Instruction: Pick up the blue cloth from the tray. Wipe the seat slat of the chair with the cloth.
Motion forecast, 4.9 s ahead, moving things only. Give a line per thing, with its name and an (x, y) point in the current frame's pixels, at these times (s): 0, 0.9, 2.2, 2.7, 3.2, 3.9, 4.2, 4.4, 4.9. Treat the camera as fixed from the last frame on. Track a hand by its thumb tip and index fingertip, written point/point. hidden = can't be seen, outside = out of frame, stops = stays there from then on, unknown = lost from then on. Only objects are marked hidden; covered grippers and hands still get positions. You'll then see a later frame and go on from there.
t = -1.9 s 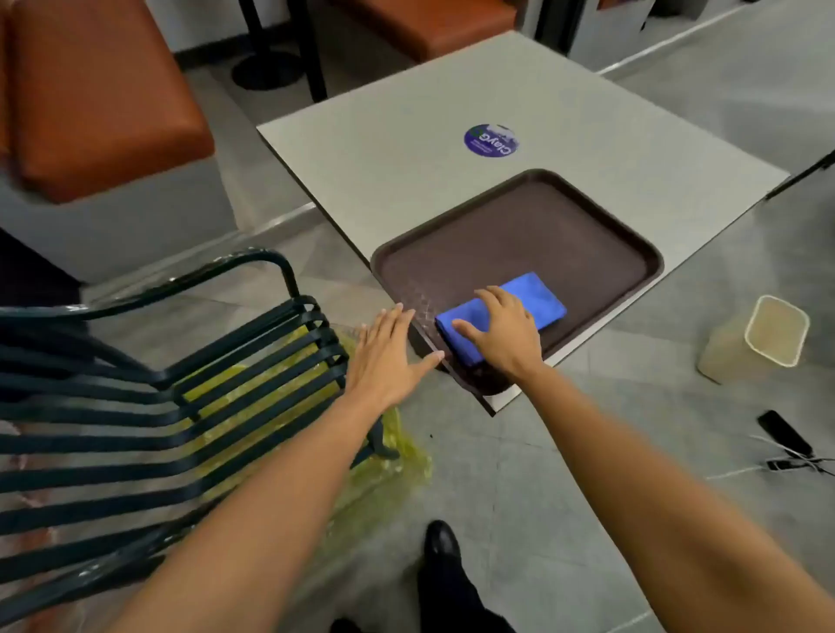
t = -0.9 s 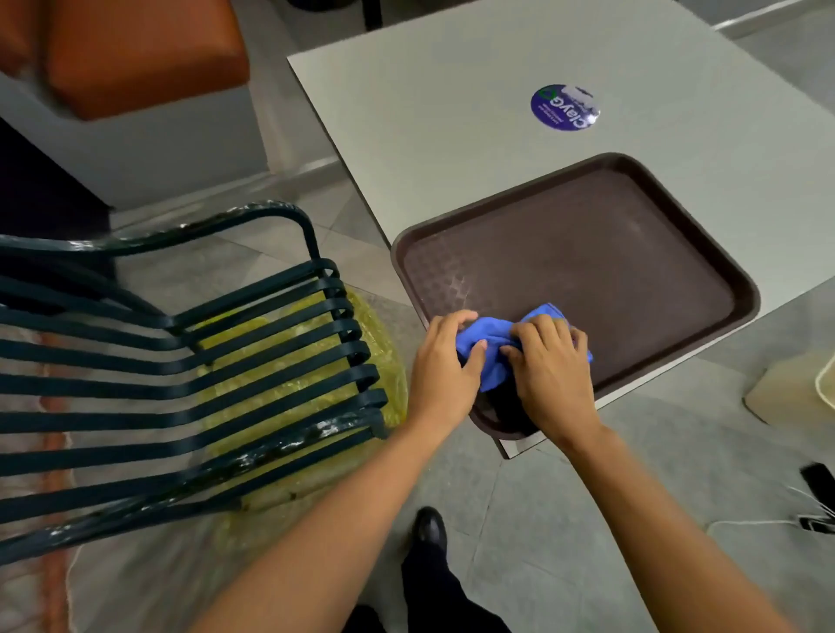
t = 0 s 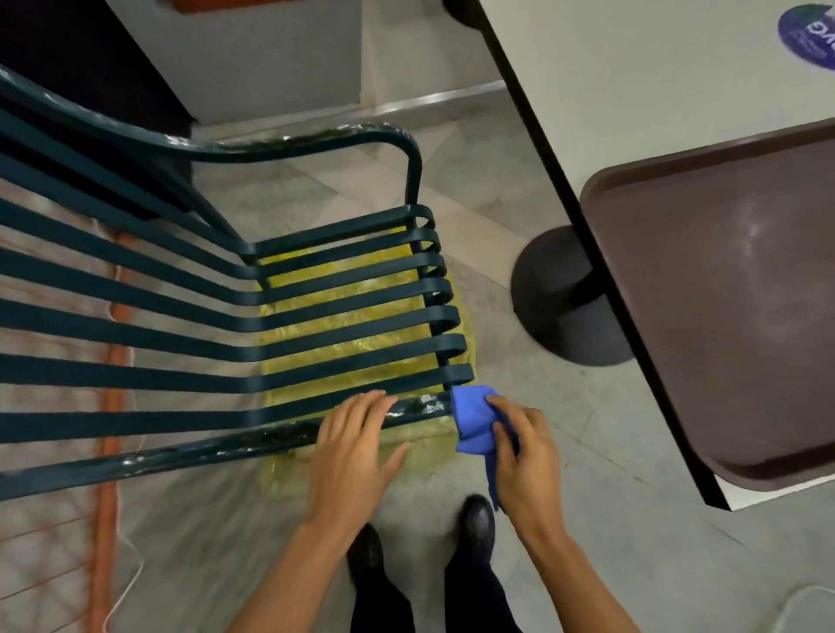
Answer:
blue cloth: (480, 423) (467, 393) (467, 399) (460, 397) (439, 393) (452, 389) (461, 385) (455, 390) (452, 390)
left hand: (409, 449)/(392, 399) (391, 442)/(392, 406) (395, 431)/(394, 401) (393, 432)/(392, 402) (395, 433)/(390, 405) (395, 436)/(393, 403) stops
right hand: (499, 426)/(484, 398) (483, 414)/(470, 382) (481, 412)/(475, 389) (471, 413)/(462, 387) (425, 401)/(419, 384) (454, 400)/(446, 378) (474, 392)/(468, 370) (466, 398)/(456, 379) (459, 400)/(446, 379)

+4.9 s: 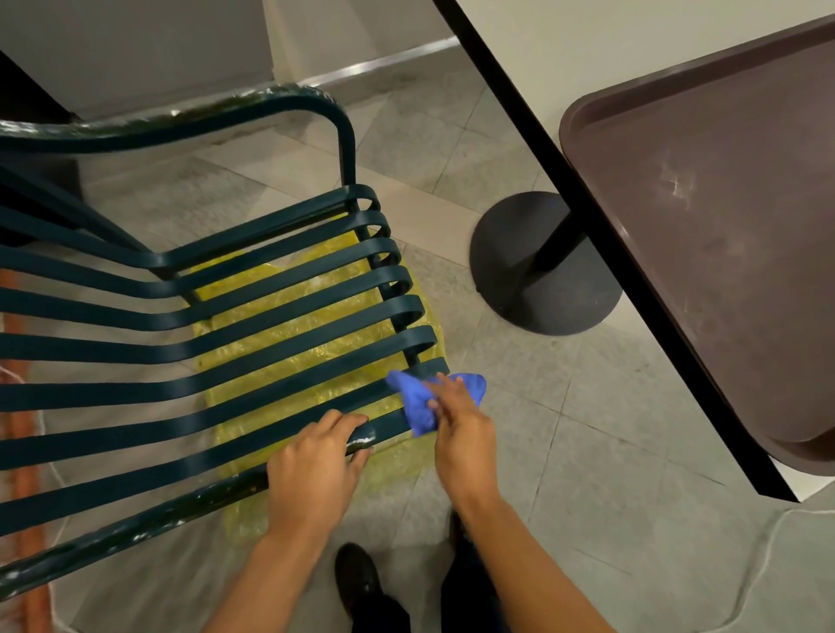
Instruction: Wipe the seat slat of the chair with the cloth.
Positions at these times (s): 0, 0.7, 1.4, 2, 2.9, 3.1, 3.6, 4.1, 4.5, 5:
blue cloth: (432, 397) (423, 405) (431, 400) (417, 406) (406, 414) (410, 413) (389, 421) (387, 419) (374, 427) (381, 423)
left hand: (368, 469)/(362, 429) (312, 496)/(301, 454) (315, 492)/(303, 452) (313, 491)/(301, 454) (315, 486)/(301, 452) (314, 490)/(301, 453) (275, 515)/(262, 460) (263, 516)/(254, 477) (265, 520)/(256, 479) (266, 512)/(256, 473)
right hand: (441, 406)/(422, 384) (422, 415)/(399, 400) (440, 400)/(430, 379) (409, 423)/(389, 403) (384, 420)/(377, 398) (401, 415)/(389, 394) (353, 430)/(347, 416) (357, 431)/(349, 414) (338, 441)/(330, 423) (354, 437)/(343, 419)

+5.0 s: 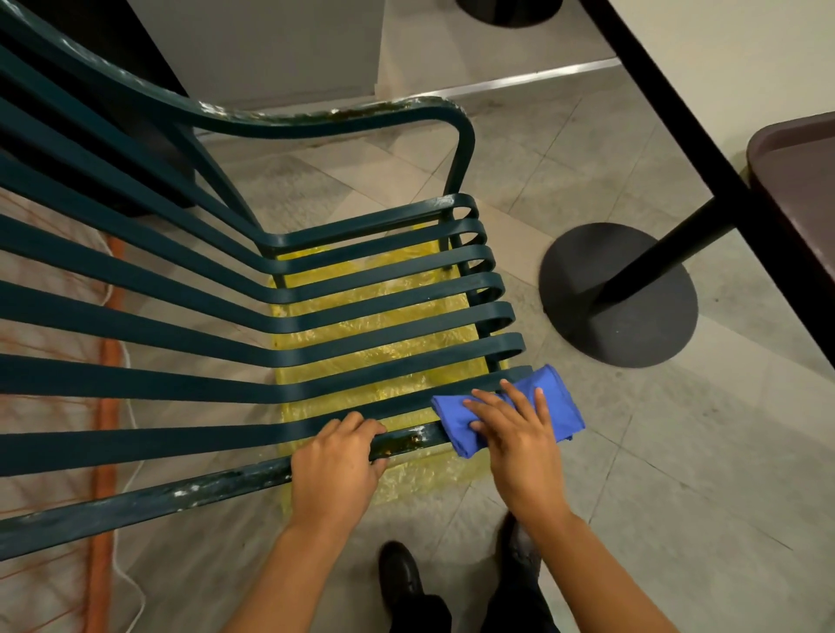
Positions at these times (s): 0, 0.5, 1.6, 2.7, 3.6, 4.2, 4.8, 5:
blue cloth: (508, 410) (489, 417) (491, 414) (450, 434) (423, 440) (430, 437) (420, 440) (409, 444)
left hand: (388, 477)/(383, 439) (389, 480)/(382, 441) (388, 487)/(383, 445) (489, 481)/(475, 408) (431, 448)/(439, 413) (450, 454)/(452, 407) (449, 449)/(444, 410) (434, 450)/(434, 408)
right hand: (483, 419)/(466, 402) (451, 424)/(441, 411) (459, 423)/(449, 412) (514, 420)/(506, 387) (516, 437)/(507, 404) (523, 438)/(503, 393) (515, 427)/(500, 387) (521, 421)/(501, 392)

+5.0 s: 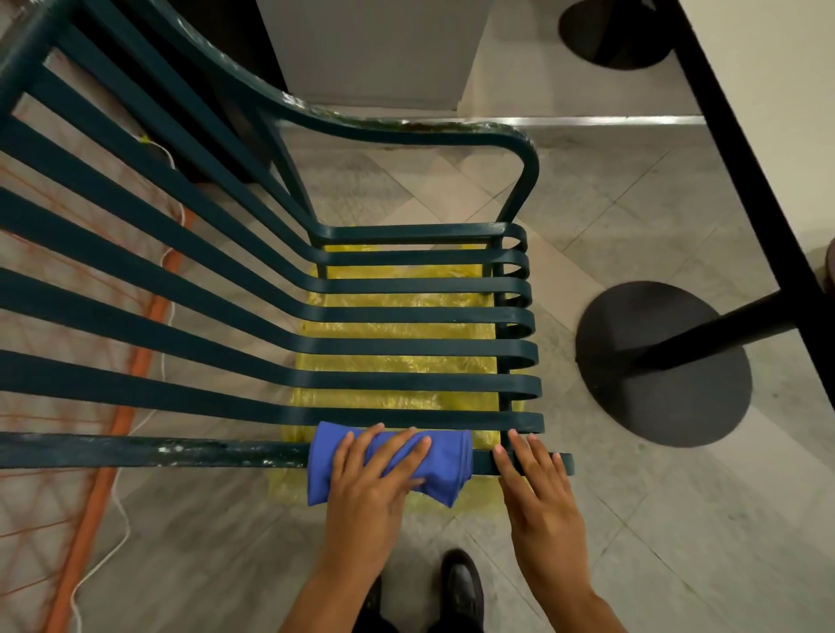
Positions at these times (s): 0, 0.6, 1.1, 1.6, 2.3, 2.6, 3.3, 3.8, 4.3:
blue cloth: (390, 463) (369, 462) (412, 462) (385, 462) (386, 463) (412, 462) (383, 497) (238, 448) (242, 447)
left hand: (413, 477)/(425, 435) (379, 475)/(396, 431) (426, 479)/(439, 436) (397, 482)/(411, 433) (396, 477)/(409, 434) (433, 482)/(442, 438) (394, 545)/(397, 480) (147, 517)/(168, 440) (142, 498)/(159, 461)
right hand: (510, 473)/(497, 436) (514, 473)/(497, 446) (513, 472)/(496, 448) (517, 470)/(497, 445) (516, 468)/(496, 448) (518, 467)/(498, 447) (381, 506)/(377, 451) (245, 471)/(224, 432) (234, 508)/(216, 448)

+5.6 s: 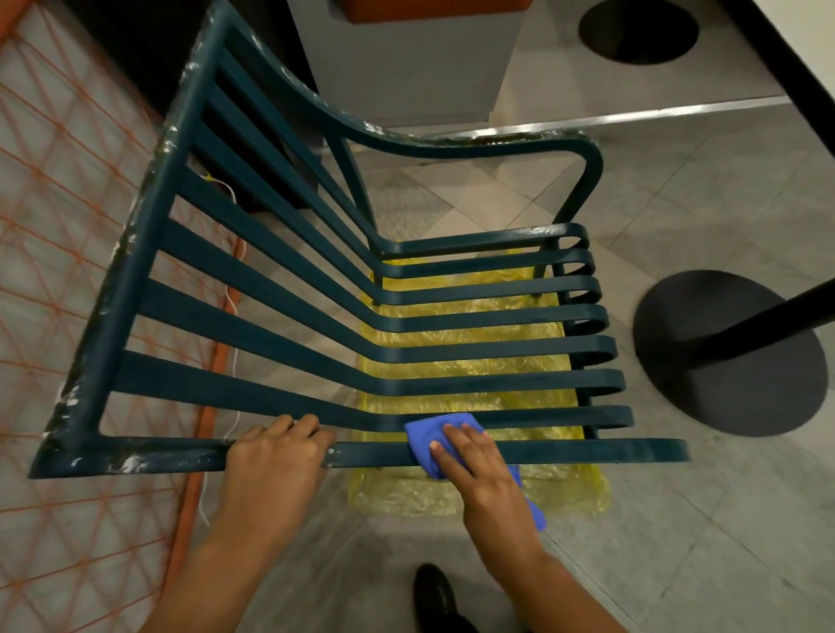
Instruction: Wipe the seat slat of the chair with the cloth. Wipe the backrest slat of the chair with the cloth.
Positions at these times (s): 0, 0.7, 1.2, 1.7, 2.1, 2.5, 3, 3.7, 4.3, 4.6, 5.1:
blue cloth: (450, 448) (418, 439) (558, 445) (605, 440) (636, 443) (441, 444) (281, 470) (320, 448) (299, 442) (382, 449) (374, 446)
left hand: (309, 487)/(322, 460) (314, 492)/(326, 465) (297, 496)/(319, 463) (481, 511)/(487, 456) (487, 501)/(493, 456) (395, 495)/(396, 433) (158, 508)/(185, 465) (139, 506)/(168, 478) (148, 506)/(175, 476) (150, 500)/(176, 478) (150, 506)/(183, 474)
right hand: (468, 503)/(439, 444) (422, 515)/(403, 446) (566, 504)/(545, 429) (600, 511)/(594, 432) (629, 510)/(623, 436) (428, 518)/(420, 440) (289, 485)/(271, 438) (327, 500)/(301, 436) (288, 516)/(275, 431) (394, 494)/(364, 434) (380, 496)/(351, 433)

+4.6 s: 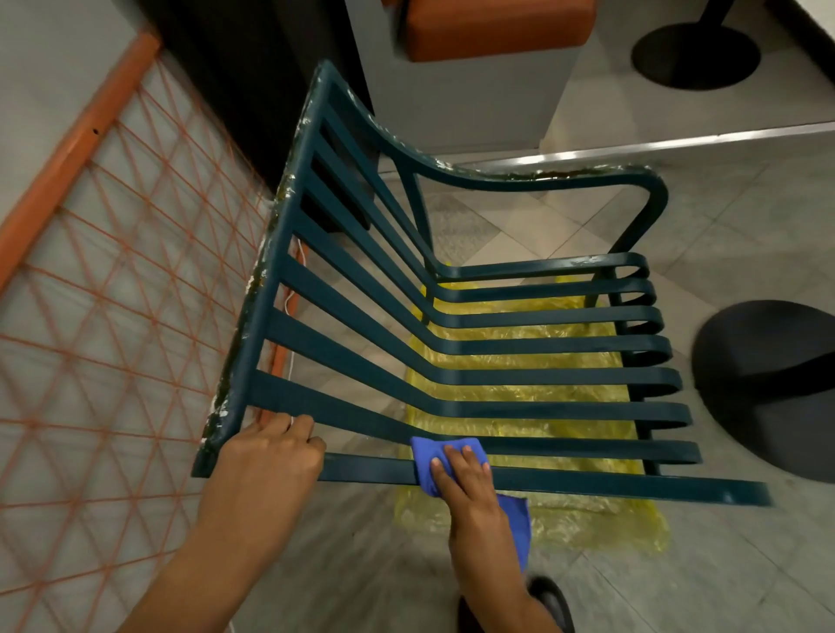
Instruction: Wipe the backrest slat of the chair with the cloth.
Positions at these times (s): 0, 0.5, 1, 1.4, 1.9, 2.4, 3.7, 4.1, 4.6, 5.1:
blue cloth: (455, 470) (447, 467) (451, 461) (426, 462) (378, 455) (384, 467) (312, 438) (279, 437) (252, 446) (257, 453)
left hand: (265, 502)/(290, 484) (265, 507)/(294, 481) (269, 512)/(293, 481) (302, 494)/(311, 452) (349, 547)/(355, 545) (356, 479)/(353, 446) (340, 507)/(281, 425) (268, 478)/(273, 447) (255, 491)/(257, 433) (261, 501)/(253, 441)
right hand: (465, 515)/(440, 454) (451, 515)/(428, 452) (452, 506)/(429, 456) (420, 511)/(411, 451) (374, 488)/(366, 439) (396, 483)/(363, 440) (439, 536)/(433, 469) (480, 495)/(443, 458) (483, 499)/(446, 459) (476, 520)/(447, 465)

